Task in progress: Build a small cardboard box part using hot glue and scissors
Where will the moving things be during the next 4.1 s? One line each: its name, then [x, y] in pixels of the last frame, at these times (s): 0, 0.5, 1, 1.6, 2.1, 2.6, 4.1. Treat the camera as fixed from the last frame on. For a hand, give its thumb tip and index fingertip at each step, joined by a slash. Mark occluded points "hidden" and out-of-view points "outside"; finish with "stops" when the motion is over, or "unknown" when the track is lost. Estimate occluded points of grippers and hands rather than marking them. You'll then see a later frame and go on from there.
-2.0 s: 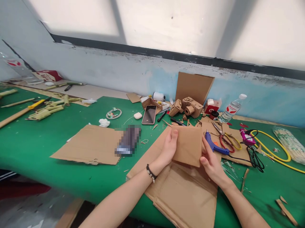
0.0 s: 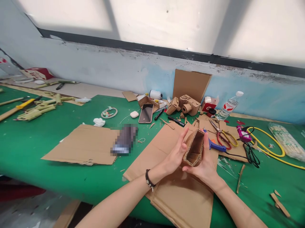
open-ended cardboard box sleeve: [194, 148] [196, 148] [199, 147] [199, 144] [199, 143] [183, 132] [192, 143]
left hand: [186, 143]/[189, 128] [201, 169]/[194, 129] [201, 176]/[193, 128] [200, 171]/[192, 129] [200, 169]/[192, 128] [185, 141]/[180, 121] [176, 130]/[181, 124]
right hand: [179, 166]/[205, 133] [203, 160]/[204, 128] [202, 164]/[206, 128] [196, 162]/[209, 127] [201, 157]/[209, 127] [206, 148]/[209, 128] [198, 145]/[205, 130]

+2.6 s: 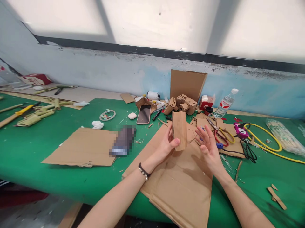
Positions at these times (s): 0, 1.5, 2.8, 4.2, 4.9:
open-ended cardboard box sleeve: [180, 130] [188, 142] [189, 143] [187, 139] [187, 138]
left hand: [180, 140]/[177, 121] [172, 129]/[178, 123] [173, 131]/[172, 136] [183, 134]/[182, 135] [184, 133]/[182, 134]
right hand: [202, 145]/[205, 126] [194, 143]/[201, 128] [205, 136]/[203, 140] [201, 138]/[199, 142] [198, 137]/[198, 138]

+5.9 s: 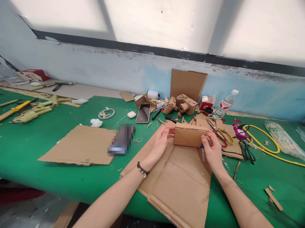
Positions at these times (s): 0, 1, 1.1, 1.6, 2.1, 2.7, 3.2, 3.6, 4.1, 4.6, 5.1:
open-ended cardboard box sleeve: [189, 137] [190, 137] [190, 137] [190, 138] [189, 136] [189, 134] [189, 141] [185, 138] [182, 134] stops
left hand: [170, 125]/[175, 131] [172, 129]/[175, 129] [172, 129]/[175, 130] [170, 128]/[176, 129] [173, 129]/[176, 131] [174, 130]/[175, 134] [177, 133]/[177, 132] [170, 129]/[174, 127] [168, 128]/[171, 124] [170, 135]/[171, 126] [169, 134]/[176, 124]
right hand: [203, 136]/[202, 136] [209, 134]/[206, 135] [210, 134]/[207, 133] [210, 134]/[206, 133] [206, 135]/[204, 132] [204, 136]/[203, 132] [201, 137]/[203, 130] [198, 140]/[200, 131] [196, 143]/[198, 133] [193, 144]/[196, 133] [191, 145]/[194, 130]

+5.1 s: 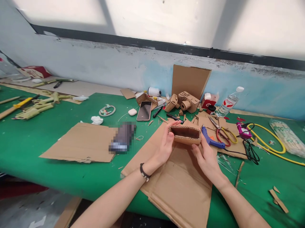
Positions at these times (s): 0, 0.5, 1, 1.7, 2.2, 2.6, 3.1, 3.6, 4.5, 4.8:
open-ended cardboard box sleeve: [185, 135] [188, 137] [189, 137] [189, 137] [187, 138] [185, 138] [187, 135] [197, 133] [192, 138] [192, 138]
left hand: [171, 133]/[178, 123] [173, 141]/[181, 125] [174, 139]/[181, 124] [181, 146]/[182, 124] [185, 142]/[178, 122] [166, 130]/[178, 121] [174, 129]/[179, 123] [179, 135]/[180, 125] [184, 137]/[178, 123] [186, 138]/[180, 129]
right hand: [193, 145]/[197, 129] [188, 152]/[197, 132] [188, 154]/[198, 131] [188, 153]/[199, 132] [190, 148]/[194, 131] [191, 149]/[194, 134] [198, 144]/[196, 129] [210, 139]/[205, 129] [200, 144]/[199, 142] [200, 144]/[197, 140]

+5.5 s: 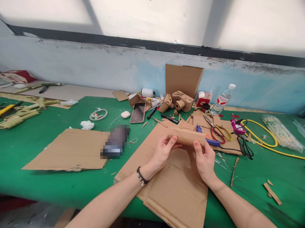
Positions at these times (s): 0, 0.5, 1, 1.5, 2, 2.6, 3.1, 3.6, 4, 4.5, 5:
open-ended cardboard box sleeve: [186, 137] [186, 136] [185, 136] [186, 136] [185, 139] [185, 137] [183, 137] [185, 138] [183, 138] [177, 128] [188, 134]
left hand: [176, 136]/[179, 138] [176, 136]/[179, 137] [176, 136]/[178, 137] [174, 133]/[178, 137] [174, 134]/[177, 138] [172, 133]/[175, 136] [168, 130]/[173, 131] [172, 132]/[176, 134] [168, 127]/[173, 127] [162, 123]/[168, 122] [173, 129]/[177, 129]
right hand: [195, 141]/[192, 138] [198, 139]/[193, 143] [195, 138]/[191, 141] [196, 138]/[191, 137] [194, 139]/[191, 138] [193, 142]/[188, 139] [190, 147]/[188, 145] [192, 146]/[190, 153] [185, 153]/[187, 149] [200, 140]/[210, 123] [199, 139]/[203, 125]

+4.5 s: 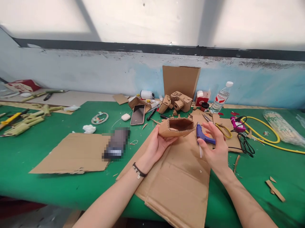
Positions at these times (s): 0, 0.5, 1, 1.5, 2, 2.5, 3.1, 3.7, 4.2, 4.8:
open-ended cardboard box sleeve: [176, 128] [186, 133] [182, 138] [183, 132] [185, 123] [182, 128] [180, 127] [183, 127] [184, 127] [181, 126]
left hand: [161, 123]/[167, 123] [171, 129]/[176, 129] unknown
right hand: [198, 139]/[207, 122] [197, 138]/[201, 124] [192, 143]/[191, 126] [192, 138]/[192, 127] [195, 130]/[197, 134] [188, 134]/[191, 139] [187, 135]/[183, 128] [188, 133]/[185, 127] [193, 131]/[192, 124] [184, 137]/[185, 124]

